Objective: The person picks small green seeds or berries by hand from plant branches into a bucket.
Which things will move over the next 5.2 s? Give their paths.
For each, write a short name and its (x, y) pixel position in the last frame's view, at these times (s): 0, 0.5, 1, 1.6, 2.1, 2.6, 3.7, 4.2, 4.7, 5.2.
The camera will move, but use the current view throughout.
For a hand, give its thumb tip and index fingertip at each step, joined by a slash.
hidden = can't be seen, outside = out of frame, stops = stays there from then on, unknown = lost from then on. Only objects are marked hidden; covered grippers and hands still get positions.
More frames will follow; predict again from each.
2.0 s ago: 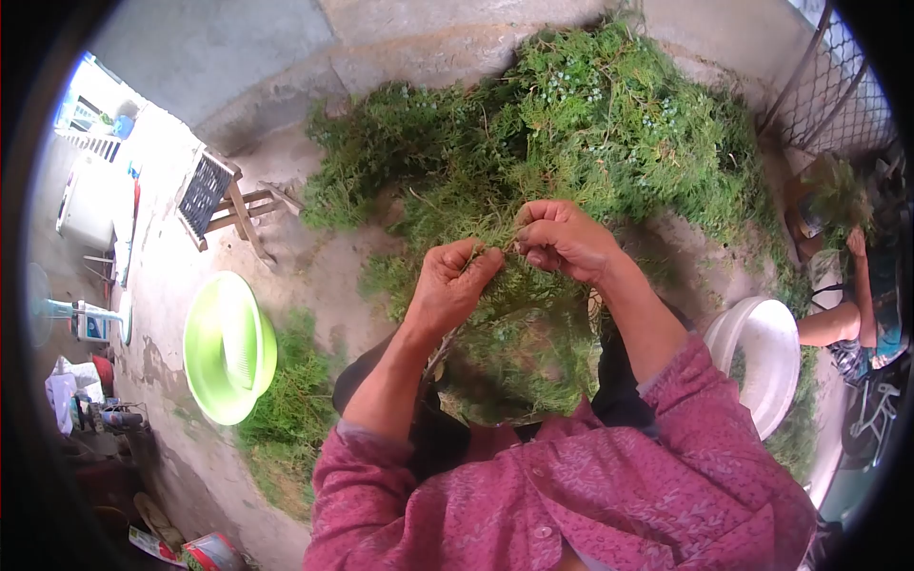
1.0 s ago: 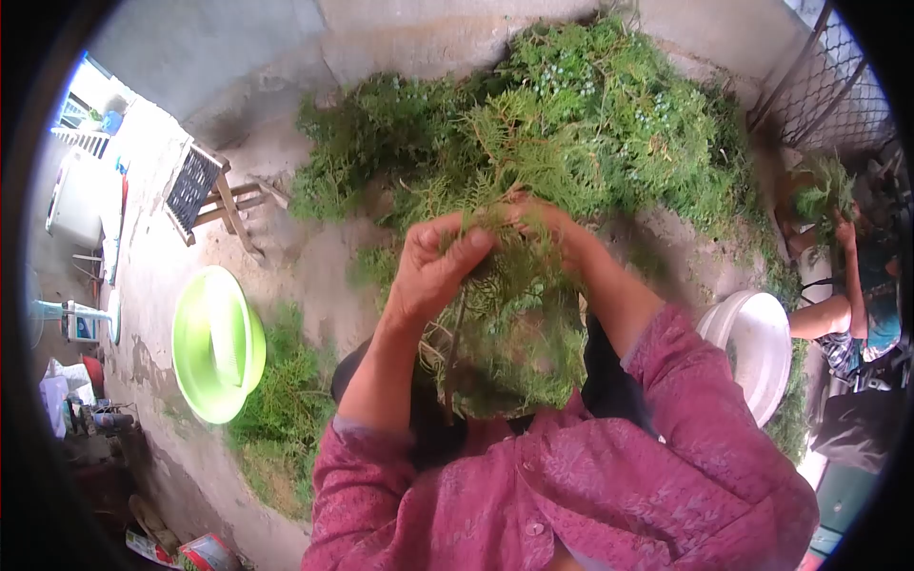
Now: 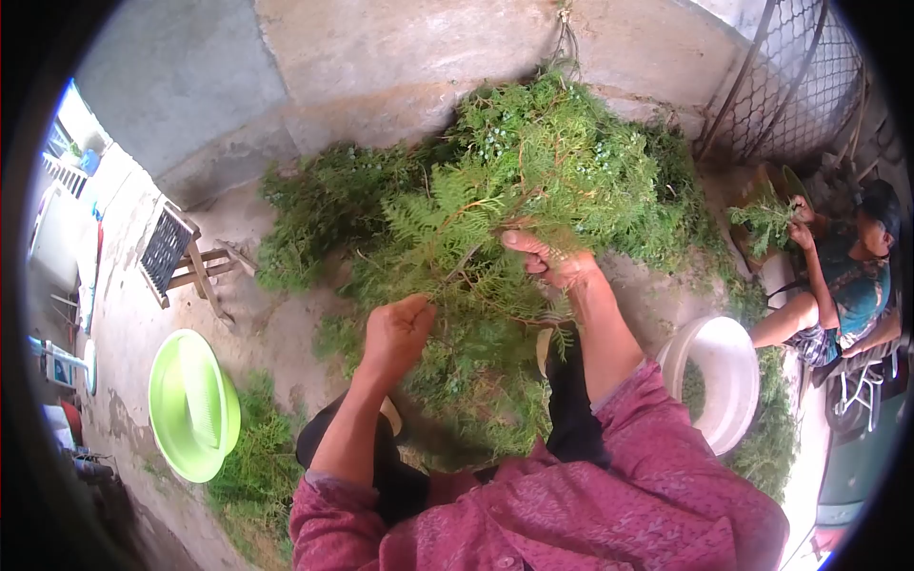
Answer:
green cypress branch: (471, 243) (443, 262) (439, 274) (436, 276) (453, 272) (323, 228) (457, 251) (444, 274) (423, 283) (453, 294)
left hand: (429, 311)/(420, 323) (397, 308)/(400, 297) (401, 318)/(410, 300) (401, 318)/(408, 301) (407, 311)/(410, 311) (320, 265)/(340, 265) (349, 256)/(361, 250) (457, 283)/(448, 260) (407, 269)/(415, 266) (429, 286)/(439, 287)
right hand: (503, 235)/(509, 233) (532, 213)/(534, 207) (516, 242)/(521, 238) (523, 223)/(526, 228) (647, 237)/(644, 245) (734, 365)/(744, 358) (475, 227)/(474, 247) (431, 297)/(429, 285) (434, 320)/(430, 316) (524, 210)/(512, 211)

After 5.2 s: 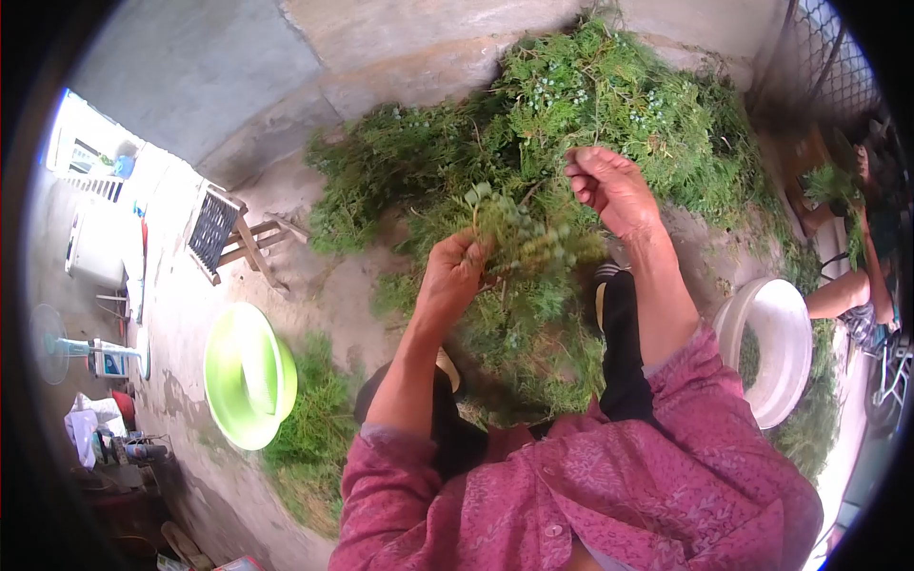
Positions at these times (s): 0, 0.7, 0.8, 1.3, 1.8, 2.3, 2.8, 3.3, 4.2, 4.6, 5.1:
green cypress branch: (511, 246) (515, 287) (515, 287) (510, 297) (499, 297) (500, 295) (504, 294) (509, 296) (510, 288) (504, 271) (505, 272)
handful of small green berries: hidden hidden hidden hidden hidden hidden hidden hidden (580, 196) (566, 231) (583, 218)
left hand: (486, 238)/(496, 238) (488, 268)/(493, 273) (489, 271)/(493, 278) (478, 285)/(482, 289) (481, 286)/(483, 290) (484, 280)/(482, 296) (481, 285)/(486, 296) (488, 284)/(496, 292) (492, 275)/(494, 290) (479, 258)/(483, 274) (483, 259)/(485, 275)
right hand: (582, 156)/(570, 157) (524, 250)/(502, 227) (522, 250)/(502, 228) (517, 221)/(514, 228) (506, 244)/(512, 244) (515, 259)/(507, 255) (541, 195)/(538, 192) (528, 247)/(517, 255) (555, 178)/(557, 174) (537, 217)/(535, 212) (525, 240)/(528, 238)

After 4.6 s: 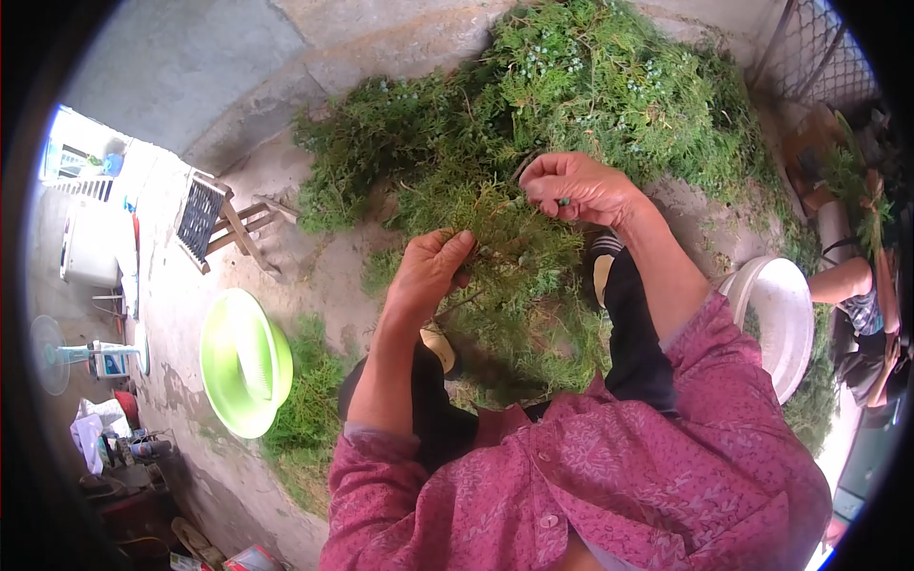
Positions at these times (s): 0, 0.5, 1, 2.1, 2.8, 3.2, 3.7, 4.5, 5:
green cypress branch: (497, 246) (498, 247) (491, 247) (493, 256) (512, 254) (516, 257) (509, 253) (500, 254) (493, 242)
handful of small green berries: (563, 201) (582, 187) (603, 172) hidden (553, 205) (558, 196) (563, 185) (570, 184) (575, 183)
left hand: (469, 232)/(474, 249) (473, 233)/(476, 250) (458, 232)/(460, 252) (471, 237)/(481, 253) (462, 242)/(451, 247) (474, 239)/(482, 252) (466, 236)/(476, 251) (475, 238)/(480, 254) (461, 223)/(467, 244)
right hand: (531, 187)/(529, 182) (519, 212)/(522, 209) (597, 155)/(591, 165) (500, 233)/(492, 222) (535, 189)/(532, 189) (511, 226)/(504, 221) (548, 168)/(541, 176) (514, 243)/(526, 242) (569, 158)/(556, 166)

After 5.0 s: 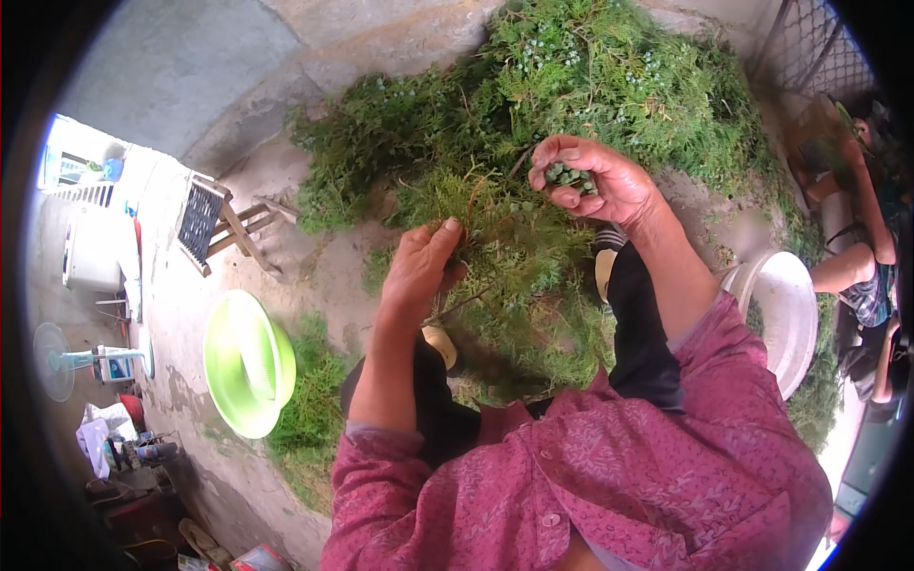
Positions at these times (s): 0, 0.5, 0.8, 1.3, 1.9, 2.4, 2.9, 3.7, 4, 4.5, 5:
green cypress branch: (488, 240) (493, 241) (491, 244) (491, 244) (495, 251) (484, 227) (451, 229) (465, 252) (463, 252) (471, 254) (461, 251)
handful of small green berries: (570, 178) (515, 212) (513, 222) hidden hidden hidden hidden hidden hidden hidden hidden
left hand: (455, 221)/(462, 242) (474, 212)/(483, 238) (475, 214)/(484, 237) (506, 244)/(503, 242) (496, 252)/(495, 250) (459, 206)/(466, 209) (435, 214)/(444, 220) (469, 231)/(475, 230) (467, 242)/(474, 236) (477, 257)/(485, 248) (448, 234)/(452, 233)
right hand: (563, 153)/(550, 161) (504, 228)/(497, 210) (504, 240)/(497, 215) (508, 246)/(508, 237) (604, 234)/(599, 231) (795, 310)/(801, 302) (773, 318)/(769, 315) (501, 219)/(502, 240) (477, 224)/(485, 243) (491, 247)/(492, 252) (544, 247)/(529, 248)

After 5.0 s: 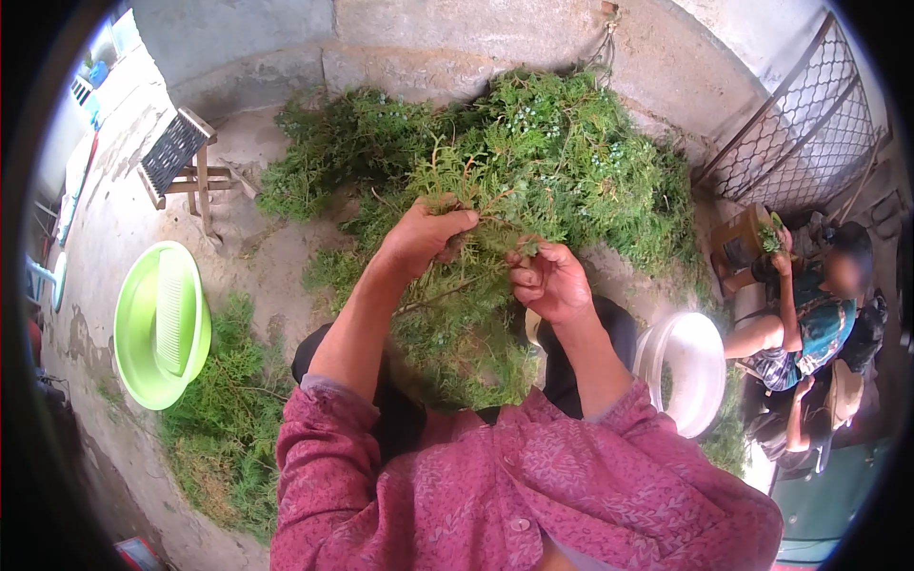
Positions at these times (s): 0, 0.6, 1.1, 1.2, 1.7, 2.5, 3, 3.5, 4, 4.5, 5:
green cypress branch: (478, 231) (474, 233) (482, 255) (482, 256) (480, 256) (477, 263) (470, 261) (470, 261) (468, 260) (466, 259) (480, 238)
left hand: (476, 214)/(473, 217) (468, 207)/(462, 209) (505, 238)/(495, 237) (508, 252)/(500, 242) (495, 240)/(493, 243) (492, 250)/(489, 251) (488, 242)/(484, 247) (489, 240)/(480, 249) (493, 245)/(490, 250) (480, 236)/(475, 240) (488, 215)/(481, 221)
right hand: (543, 242)/(530, 242) (559, 255)/(549, 263) (506, 265)/(502, 280) (500, 265)/(494, 281) (493, 278)/(488, 293) (490, 291)/(489, 306) (501, 290)/(497, 285) (493, 267)/(495, 257) (492, 257)/(498, 245) (684, 290)/(682, 286) (631, 265)/(629, 254)

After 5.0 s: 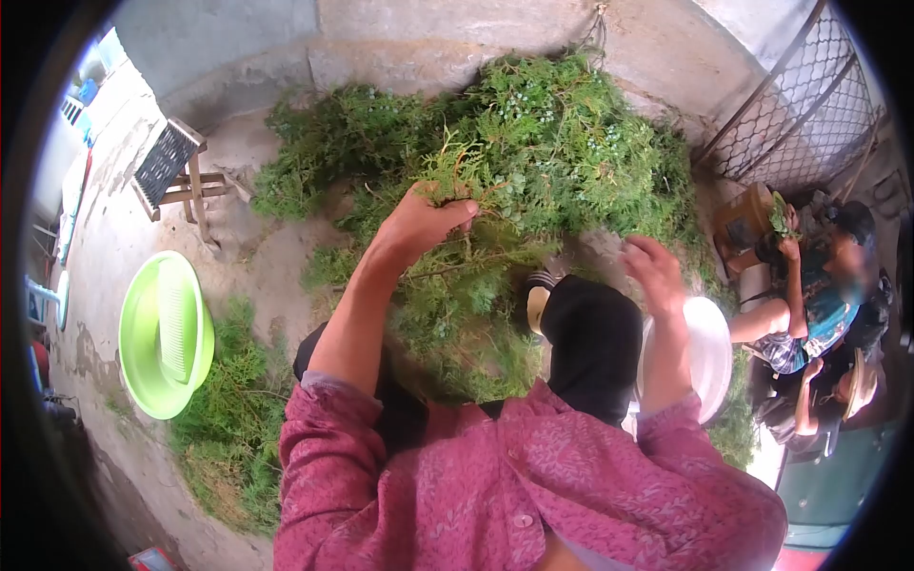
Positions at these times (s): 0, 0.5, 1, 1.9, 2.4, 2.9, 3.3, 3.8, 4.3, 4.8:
green cypress branch: (468, 231) (448, 208) (467, 210) (477, 221) (476, 213) (476, 213) (472, 213) (475, 215) (469, 224) (469, 226)
handful of small green berries: hidden hidden hidden (509, 186) (525, 197) (520, 213) (533, 183) (523, 193) (517, 209) (511, 211)
left hand: (475, 206)/(469, 213) (458, 193)/(456, 199) (469, 188)/(468, 193) (473, 207)/(473, 212) (463, 199)/(462, 201) (474, 199)/(471, 203) (460, 198)/(456, 205) (467, 203)/(463, 209) (470, 218)/(465, 214) (468, 214)/(465, 208)
right hand: (630, 252)/(627, 240) (494, 179)/(477, 171) (490, 190)/(486, 185) (502, 176)/(500, 176) (519, 173)/(511, 178) (495, 200)/(495, 195) (532, 167)/(524, 166) (517, 164)/(505, 175) (496, 192)/(490, 191) (491, 205)/(481, 194)

